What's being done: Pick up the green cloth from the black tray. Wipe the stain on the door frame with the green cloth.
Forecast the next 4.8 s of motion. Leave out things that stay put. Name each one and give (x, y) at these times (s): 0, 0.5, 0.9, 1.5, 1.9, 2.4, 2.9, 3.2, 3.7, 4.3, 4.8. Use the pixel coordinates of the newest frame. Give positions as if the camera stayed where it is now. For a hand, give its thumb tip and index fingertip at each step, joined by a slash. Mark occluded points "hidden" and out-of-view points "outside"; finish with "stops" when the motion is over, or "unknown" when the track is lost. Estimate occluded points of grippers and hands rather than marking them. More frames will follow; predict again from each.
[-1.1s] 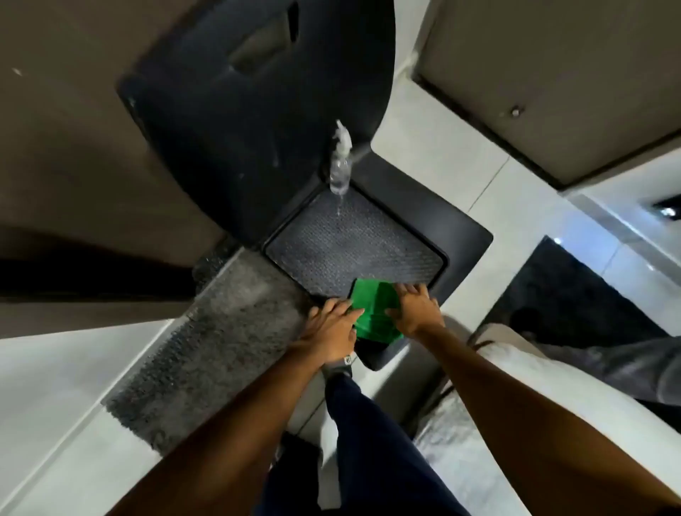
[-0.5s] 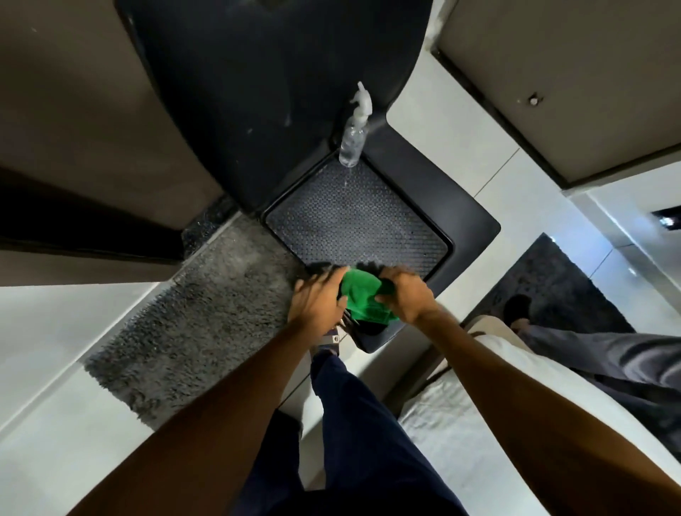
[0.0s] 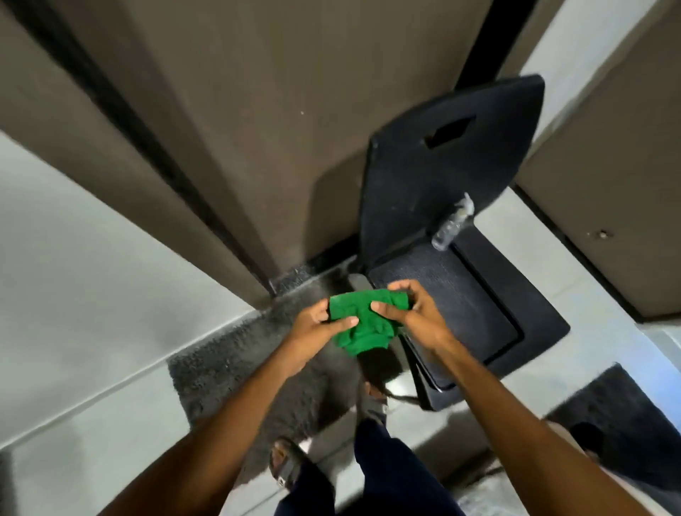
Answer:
green cloth: (366, 318) (168, 242) hidden hidden hidden hidden hidden hidden hidden hidden hidden
left hand: (352, 332)/(349, 313) (152, 248)/(90, 190) unknown
right hand: (380, 322)/(391, 302) (205, 216)/(192, 159) unknown

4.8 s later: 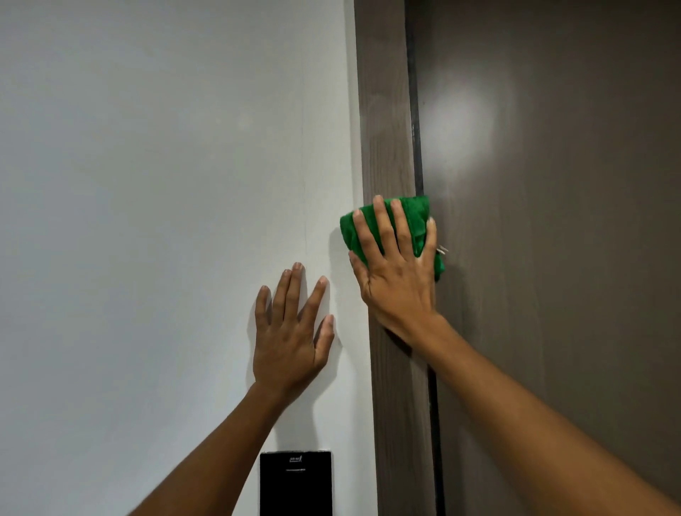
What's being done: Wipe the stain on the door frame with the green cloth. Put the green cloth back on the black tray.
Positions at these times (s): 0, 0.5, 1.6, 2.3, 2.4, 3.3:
green cloth: (387, 233) (380, 134) (403, 325) (410, 486) (416, 490) hidden
left hand: (328, 319)/(317, 278) (331, 269)/(317, 233) (330, 388)/(315, 344) (386, 482)/(368, 451) (389, 490)/(378, 464) unknown
right hand: (355, 253)/(363, 211) (346, 147)/(357, 105) (366, 339)/(393, 300) (422, 492)/(413, 424) (422, 487)/(432, 417) unknown

